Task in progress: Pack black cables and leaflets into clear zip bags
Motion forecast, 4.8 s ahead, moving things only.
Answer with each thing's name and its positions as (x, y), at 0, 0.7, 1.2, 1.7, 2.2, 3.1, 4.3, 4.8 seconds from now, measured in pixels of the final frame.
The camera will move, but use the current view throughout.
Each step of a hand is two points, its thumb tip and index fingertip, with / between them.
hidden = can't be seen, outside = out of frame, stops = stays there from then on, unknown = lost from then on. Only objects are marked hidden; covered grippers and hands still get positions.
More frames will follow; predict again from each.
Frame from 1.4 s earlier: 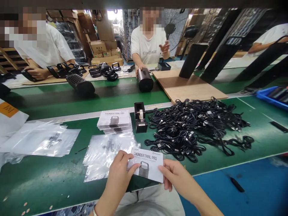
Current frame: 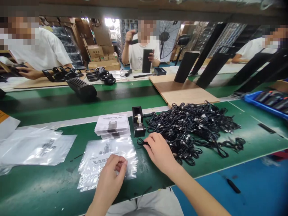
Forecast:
white Thunder Trail Pro leaflet: (105, 165) (108, 164) (119, 193) (123, 158) (121, 150) (121, 148) (109, 153) hidden
clear zip bag: (106, 164) (109, 165) (116, 186) (122, 159) (119, 150) (121, 152) (109, 158) hidden
coiled black cable: (144, 142) (114, 162) (116, 162) (118, 162) (117, 156) (117, 159) (108, 166) hidden
left hand: (127, 161)/(127, 164) (117, 154)/(116, 155) (103, 169)/(115, 134) (113, 148)/(114, 153) (110, 143)/(113, 142) (119, 143)/(115, 152) (100, 153)/(104, 144) unknown
right hand: (147, 145)/(145, 143) (121, 149)/(120, 160) (110, 189)/(116, 181) (138, 148)/(132, 147) (132, 130)/(129, 135) (140, 123)/(142, 128) (121, 158)/(128, 160) (114, 127)/(115, 125)

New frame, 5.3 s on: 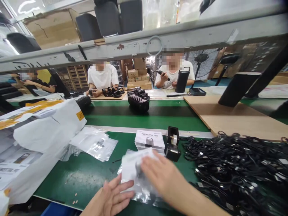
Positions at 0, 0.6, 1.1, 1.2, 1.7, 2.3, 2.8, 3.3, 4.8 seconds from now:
white Thunder Trail Pro leaflet: (139, 165) (196, 185) (191, 187) (189, 186) (181, 196) (151, 174) (147, 175) (146, 174) (170, 183)
clear zip bag: (140, 185) (140, 185) (147, 172) (148, 172) (148, 170) (153, 175) (152, 175) (151, 175) (172, 183)
coiled black cable: hidden hidden hidden hidden (203, 188) (203, 188) (191, 181) (177, 179) (172, 194)
left hand: (117, 177)/(130, 176) (160, 174)/(158, 176) (160, 172)/(161, 179) (160, 172)/(161, 179) (163, 178)/(163, 181) (170, 186)/(169, 191) (166, 180)/(165, 185) (164, 177)/(164, 182) (159, 169)/(160, 171)
right hand: (152, 169)/(140, 167) (207, 188)/(199, 183) (203, 191)/(195, 185) (199, 189)/(192, 183) (193, 199)/(188, 205) (163, 185)/(162, 189) (201, 185)/(195, 185) (181, 180)/(177, 176) (186, 183)/(177, 161)

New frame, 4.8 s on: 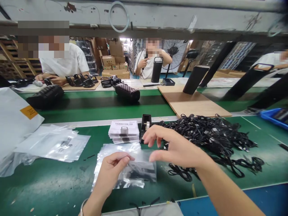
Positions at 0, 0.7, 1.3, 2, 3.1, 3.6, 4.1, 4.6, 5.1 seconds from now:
white Thunder Trail Pro leaflet: (140, 166) (139, 162) (133, 163) (128, 159) hidden hidden hidden hidden hidden
clear zip bag: (139, 167) (139, 167) (133, 168) (130, 166) hidden hidden hidden hidden hidden
coiled black cable: (140, 176) (140, 177) (134, 177) (131, 175) hidden hidden hidden hidden hidden
white Thunder Trail Pro leaflet: (124, 128) (124, 128) (124, 128) (124, 128) (123, 129) (117, 147) (161, 163) (162, 167) (157, 187)
left hand: (129, 157)/(130, 159) (136, 155)/(135, 156) (129, 159)/(129, 162) (129, 159)/(127, 167) unknown
right hand: (149, 164)/(143, 146) (155, 143)/(148, 141) (149, 133)/(148, 138) (131, 156)/(135, 170) (125, 136)/(124, 133) (124, 147)/(120, 151) (168, 160)/(164, 155) (171, 168)/(168, 166) (164, 181)/(164, 188)

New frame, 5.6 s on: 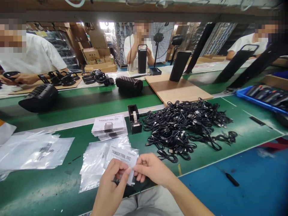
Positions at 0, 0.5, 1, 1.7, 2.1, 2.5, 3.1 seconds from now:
white Thunder Trail Pro leaflet: (122, 163) (105, 163) (107, 162) (98, 172) (103, 155) (109, 152) (110, 148)
clear zip bag: (112, 161) (107, 163) (107, 162) (94, 170) (101, 159) (106, 157) (109, 153)
coiled black cable: (154, 143) (143, 146) (131, 149) (115, 159) (103, 167) (110, 164) (115, 161)
left hand: (129, 169)/(129, 173) (127, 159)/(126, 163) (124, 158)/(124, 160) (81, 163)/(95, 132) (96, 147)/(102, 144) (101, 147)/(104, 144) (110, 145)/(110, 149)
right hand: (131, 168)/(134, 172) (148, 143)/(143, 142) (135, 148)/(136, 148) (85, 167)/(88, 167) (111, 153)/(107, 132) (117, 138)/(113, 141) (135, 120)/(136, 121)

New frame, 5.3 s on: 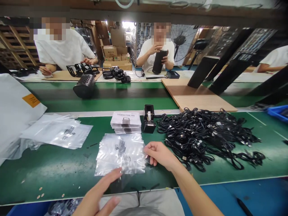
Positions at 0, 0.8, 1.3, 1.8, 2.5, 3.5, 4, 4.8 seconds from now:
white Thunder Trail Pro leaflet: (126, 119) (126, 119) (126, 119) (124, 118) (124, 140) (149, 143) (172, 156) (170, 153)
clear zip bag: (126, 161) (123, 152) (119, 152) (120, 151) (119, 155) (119, 153) (124, 151) (123, 152)
left hand: (121, 190)/(123, 167) (131, 152)/(130, 153) (132, 155)/(131, 158) (129, 156)/(131, 161) (129, 156)/(130, 160) (134, 155)/(136, 158) (141, 151)/(141, 156) (137, 153)/(138, 156)
right hand: (144, 150)/(145, 153) (134, 154)/(137, 156) (131, 155)/(133, 156) (131, 126)/(128, 120) (139, 148)/(133, 146) (155, 145)/(152, 142) (175, 161)/(174, 164) (172, 157)/(169, 156)

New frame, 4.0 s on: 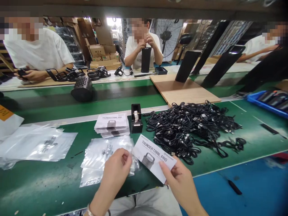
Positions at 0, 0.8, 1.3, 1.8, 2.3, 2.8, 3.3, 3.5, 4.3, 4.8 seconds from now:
white Thunder Trail Pro leaflet: (153, 158) (150, 155) (148, 156) (158, 161) (161, 183) (141, 173) (121, 166) (110, 161) (106, 164) (109, 163)
clear zip bag: (109, 157) (109, 158) (109, 157) (113, 158) (126, 160) (126, 164) (115, 161) (111, 161) (109, 163) (110, 161)
coiled black cable: hidden hidden hidden (169, 159) (169, 159) (169, 159) (169, 159) (169, 159) (132, 152) (119, 159)
left hand: (128, 154)/(128, 159) (125, 156)/(126, 159) (127, 157)/(128, 160) (136, 157)/(137, 161) (142, 165)/(144, 168) (141, 177)/(142, 182) (129, 170)/(130, 174) (135, 175)/(137, 180) (126, 156)/(127, 159) (123, 155)/(123, 157)
right hand: (159, 161)/(160, 163) (157, 157)/(155, 156) (157, 161)/(161, 169) (166, 166)/(171, 176) (162, 184)/(164, 192) (150, 178)/(148, 182) (134, 169)/(132, 173) (130, 166)/(130, 171) (140, 147)/(142, 148) (126, 159)/(125, 165)

